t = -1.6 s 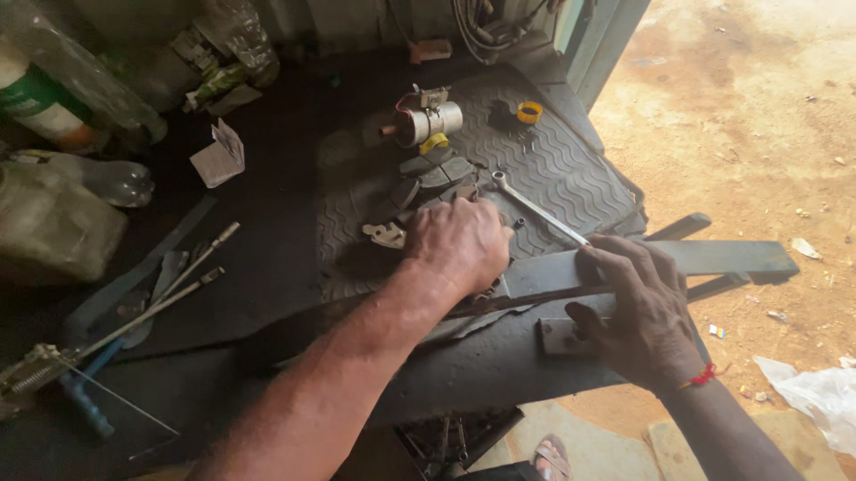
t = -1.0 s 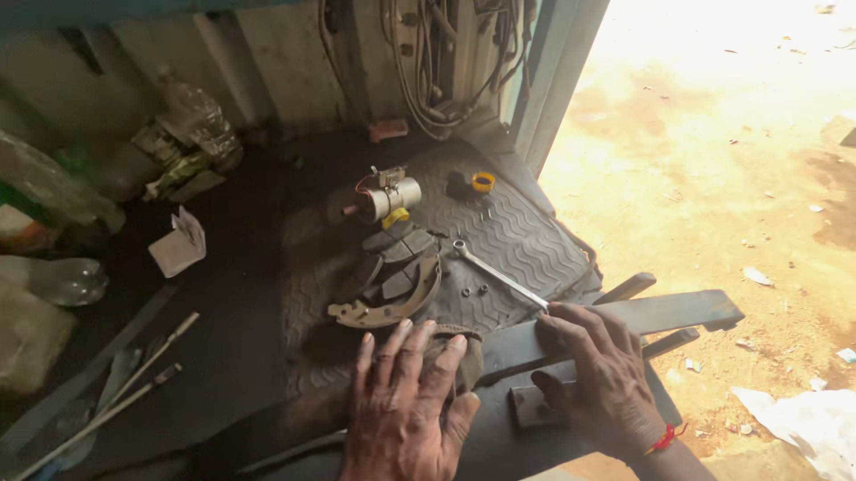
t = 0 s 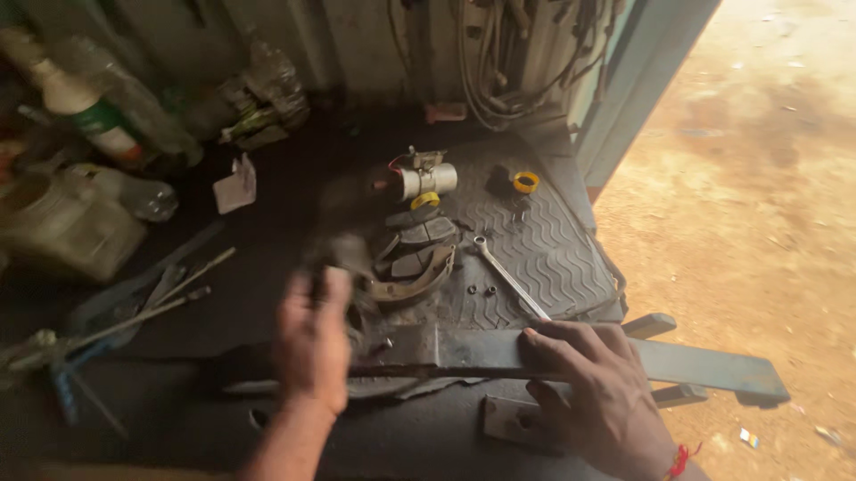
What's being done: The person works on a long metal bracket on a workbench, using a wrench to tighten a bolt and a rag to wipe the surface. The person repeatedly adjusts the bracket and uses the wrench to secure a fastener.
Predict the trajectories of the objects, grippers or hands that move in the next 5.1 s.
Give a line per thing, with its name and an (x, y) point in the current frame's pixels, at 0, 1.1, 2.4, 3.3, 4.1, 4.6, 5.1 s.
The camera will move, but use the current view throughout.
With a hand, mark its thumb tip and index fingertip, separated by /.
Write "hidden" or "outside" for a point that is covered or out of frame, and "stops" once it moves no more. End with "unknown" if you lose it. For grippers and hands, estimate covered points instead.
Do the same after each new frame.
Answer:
dirty grey-brown rag: (346, 283) (392, 293) (421, 327) (424, 323) (405, 344) (319, 352) (407, 338)
left hand: (347, 280)/(350, 272) (413, 335)/(399, 309) (459, 317)/(433, 307) (463, 357)/(416, 296) (436, 366)/(404, 346) (337, 349)/(316, 344) (402, 365)/(400, 298)
right hand: (536, 390)/(529, 331) (551, 399)/(536, 323) (543, 389)/(536, 324) (544, 385)/(538, 315) (519, 387)/(522, 314) (530, 382)/(536, 320) (529, 375)/(537, 319)

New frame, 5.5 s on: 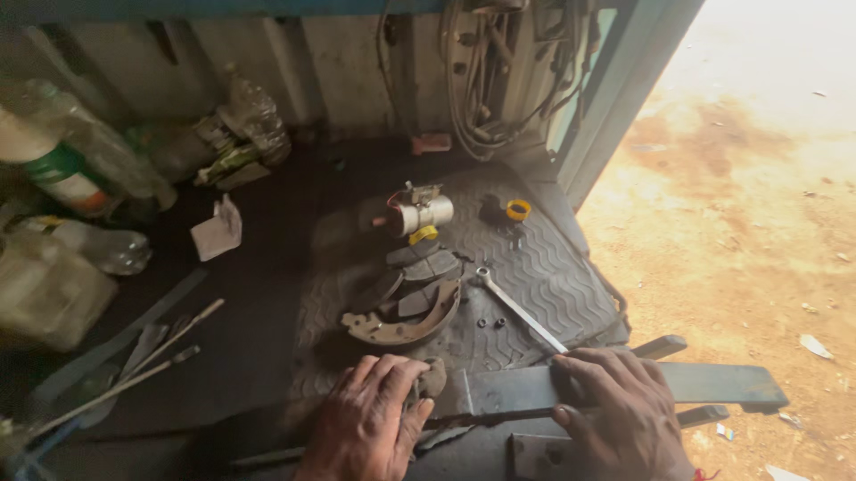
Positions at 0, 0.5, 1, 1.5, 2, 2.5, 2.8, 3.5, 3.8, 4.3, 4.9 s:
dirty grey-brown rag: (424, 381) (411, 377) (415, 360) (423, 349) (455, 360) (424, 342) (413, 435) (339, 390) (337, 373) (330, 370) (331, 367)
rectangular metal plate with hole: (546, 457) (546, 457) (546, 457) (546, 457) (546, 457) (546, 457) (546, 457) (546, 457) (564, 457) outside (403, 395)
left hand: (426, 403)/(420, 366) (408, 378)/(418, 362) (429, 358)/(417, 347) (436, 332)/(442, 338) (456, 375)/(455, 338) (431, 322)/(450, 319) (407, 429)/(423, 389) (348, 379)/(342, 360) (350, 365)/(342, 359) (343, 364)/(333, 355) (343, 362)/(337, 350)
right hand: (558, 414)/(565, 356) (561, 408)/(567, 353) (558, 409)/(571, 358) (554, 406)/(567, 356) (551, 402)/(565, 353) (555, 406)/(566, 356) (557, 407)/(567, 356) outside/(568, 436) outside/(581, 473) outside/(552, 476) (412, 431)/(400, 394)

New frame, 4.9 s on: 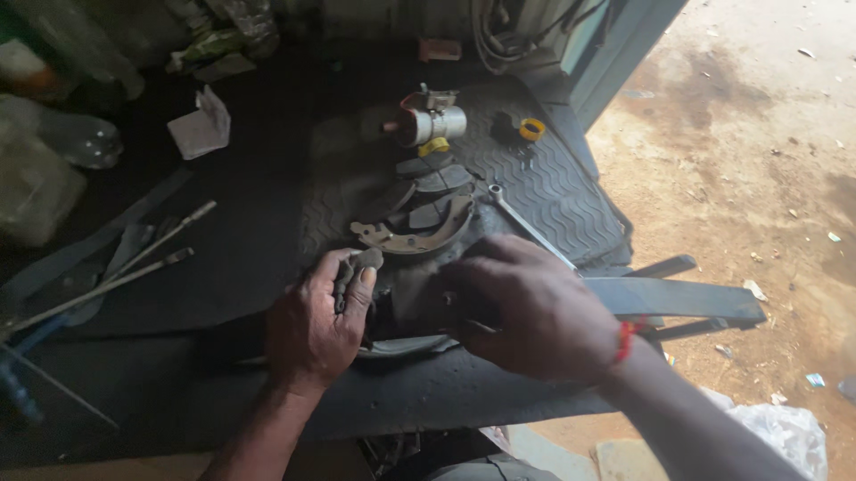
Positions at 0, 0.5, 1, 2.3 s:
dirty grey-brown rag: (356, 273) (355, 286) (364, 309) (357, 319)
left hand: (371, 268)/(359, 257) (362, 298)/(354, 244) (411, 338)/(391, 277) (415, 343)/(387, 280)
right hand: (454, 328)/(441, 294) (507, 342)/(515, 267) (482, 334)/(484, 271) (479, 334)/(481, 270)

